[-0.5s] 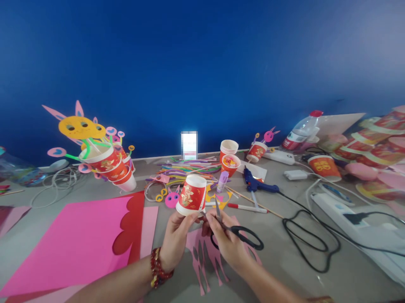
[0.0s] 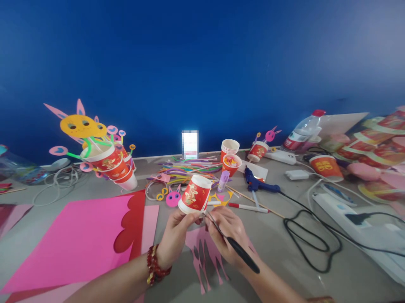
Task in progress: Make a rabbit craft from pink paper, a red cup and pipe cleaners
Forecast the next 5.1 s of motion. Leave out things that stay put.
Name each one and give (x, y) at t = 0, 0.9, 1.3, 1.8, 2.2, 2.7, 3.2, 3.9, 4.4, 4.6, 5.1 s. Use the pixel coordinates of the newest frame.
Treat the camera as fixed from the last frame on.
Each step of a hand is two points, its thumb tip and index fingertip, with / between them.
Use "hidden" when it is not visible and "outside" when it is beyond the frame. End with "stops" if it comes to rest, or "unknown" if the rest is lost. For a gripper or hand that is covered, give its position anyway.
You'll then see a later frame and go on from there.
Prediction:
red and white paper cup: (196, 196) (210, 197) (211, 196) (209, 198) (206, 199) (203, 198) (199, 202) (175, 237) (166, 246) (167, 248) (169, 249)
black-handled scissors: (227, 237) (225, 228) (227, 226) (226, 224) (224, 223) (223, 222) (225, 225) (217, 242) (216, 269) (216, 271) (213, 264)
left hand: (198, 212)/(200, 217) (197, 210)/(199, 215) (201, 214)/(203, 216) (203, 213)/(202, 203) (201, 213)/(208, 203) (198, 215)/(204, 207) (197, 211)/(204, 199) (188, 214)/(194, 221) (189, 228)/(193, 234) (190, 230)/(194, 233) (191, 230)/(197, 232)
right hand: (210, 220)/(205, 227) (208, 214)/(207, 225) (213, 212)/(211, 223) (213, 211)/(211, 222) (210, 211)/(210, 223) (210, 207)/(203, 229) (209, 212)/(206, 224) (200, 229)/(201, 229) (195, 246)/(193, 242) (192, 251)/(193, 246) (193, 248)/(198, 254)

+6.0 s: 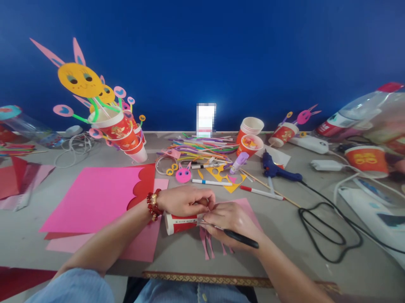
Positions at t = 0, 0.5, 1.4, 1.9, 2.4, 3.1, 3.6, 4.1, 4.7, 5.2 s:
red and white paper cup: (181, 222) (195, 208) (208, 205) (209, 203) (210, 203) (210, 203) (211, 202) (210, 206) (214, 193) (215, 188)
black-handled scissors: (225, 231) (256, 208) (244, 204) (241, 205) (245, 203) (243, 204) (243, 205) (243, 204) (255, 206) (248, 210)
left hand: (206, 210)/(210, 212) (205, 187)/(208, 188) (208, 197)/(211, 197) (209, 202)/(212, 208) (214, 200)/(216, 203) (215, 203)/(214, 202) (219, 206)/(211, 210) (215, 200)/(213, 206) (215, 198)/(215, 171) (211, 191)/(213, 171)
right hand: (205, 221)/(208, 231) (233, 197)/(224, 204) (227, 191)/(225, 205) (225, 193)/(224, 206) (228, 190)/(226, 202) (226, 191)/(225, 204) (226, 193)/(226, 206) (227, 193)/(226, 206) (240, 191)/(229, 195) (231, 196)/(220, 202)

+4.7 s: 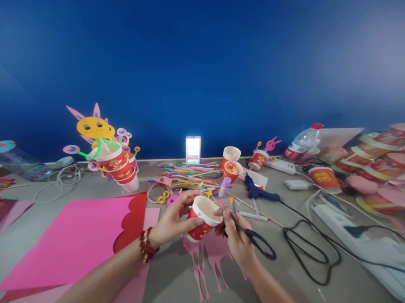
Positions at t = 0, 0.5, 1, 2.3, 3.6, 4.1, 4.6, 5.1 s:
red and white paper cup: (202, 218) (203, 213) (203, 216) (201, 216) (201, 214) (199, 206) (192, 202) (192, 203)
black-handled scissors: (239, 227) (234, 232) (239, 230) (235, 236) (231, 238) (231, 240) (230, 236) (228, 236)
left hand: (203, 222)/(202, 196) (200, 216)/(201, 196) (201, 224)/(203, 200) (202, 222)/(200, 223) (200, 214)/(201, 220) (199, 214)/(203, 216) stops
right hand: (224, 214)/(216, 219) (217, 220)/(209, 227) (225, 215)/(212, 215) (218, 221)/(207, 228) (215, 225)/(206, 236) (216, 224)/(210, 236) (214, 221)/(204, 225) (211, 222)/(201, 217)

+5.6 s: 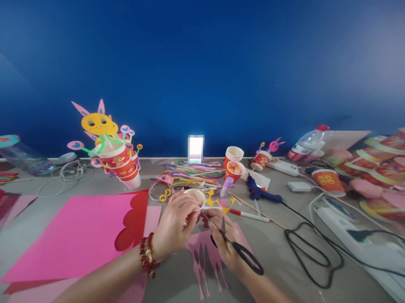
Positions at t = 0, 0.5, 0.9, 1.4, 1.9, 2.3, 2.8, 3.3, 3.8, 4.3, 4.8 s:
red and white paper cup: (194, 204) (193, 202) (192, 200) (196, 200) (204, 200) (209, 198) (209, 200) (207, 197) (206, 197) (204, 198) (200, 202)
black-handled scissors: (227, 240) (227, 237) (228, 230) (231, 237) (231, 236) (230, 236) (227, 238) (230, 236) (229, 234) (229, 225) (233, 234)
left hand: (196, 211)/(202, 216) (196, 212)/(202, 217) (197, 214)/(209, 210) (199, 213)/(202, 219) (202, 217)/(206, 217) (203, 216)/(205, 224) (201, 210)/(201, 214) (204, 216)/(203, 221) (203, 213)/(205, 205) (207, 217)/(208, 216) (198, 212)/(189, 188)
right hand: (212, 225)/(202, 224) (211, 222)/(202, 224) (214, 217)/(203, 213) (215, 221)/(205, 227) (215, 220)/(207, 229) (214, 220)/(207, 229) (210, 224)/(205, 231) (215, 225)/(207, 227) (214, 221)/(209, 232) (217, 213)/(207, 231) (217, 221)/(209, 232)

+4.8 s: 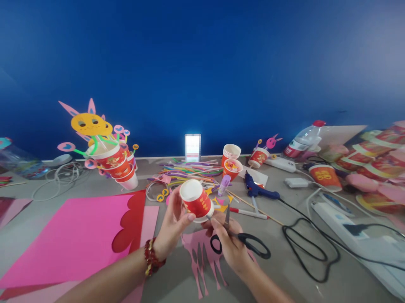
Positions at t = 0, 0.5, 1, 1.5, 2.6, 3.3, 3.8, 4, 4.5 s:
red and white paper cup: (197, 201) (191, 211) (195, 218) (193, 223) (198, 221) (197, 220) (196, 222) (194, 224) (190, 221)
black-handled scissors: (230, 232) (227, 231) (228, 226) (227, 242) (228, 227) (233, 230) (228, 235) (226, 238) (226, 239)
left hand: (194, 211)/(186, 187) (200, 221)/(192, 199) (187, 237)/(192, 205) (199, 231)/(205, 197) (200, 230)/(209, 203) (205, 229)/(204, 195) (200, 228)/(209, 198) (198, 230)/(208, 200) (196, 227)/(204, 198)
right hand: (214, 220)/(206, 231) (210, 220)/(203, 235) (214, 213)/(209, 226) (211, 222)/(206, 226) (213, 216)/(206, 215) (217, 216)/(213, 233) unknown

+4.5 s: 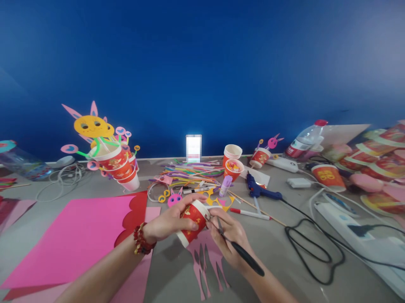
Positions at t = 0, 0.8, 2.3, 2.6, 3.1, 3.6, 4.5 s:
red and white paper cup: (192, 222) (193, 225) (193, 212) (192, 212) (191, 214) stops
black-handled scissors: (228, 240) (227, 238) (230, 224) (229, 240) (227, 244) (228, 241) (226, 229)
left hand: (198, 228)/(206, 199) (197, 228)/(208, 201) (201, 228)/(204, 198) (190, 214)/(204, 202) (198, 227)/(204, 208) (200, 231)/(204, 208) (200, 240)/(203, 208)
right hand: (212, 224)/(207, 233) (209, 222)/(210, 237) (215, 213)/(211, 232) (210, 226)/(210, 243) (209, 231)/(213, 246) (210, 229)/(210, 247) (211, 220)/(209, 242)

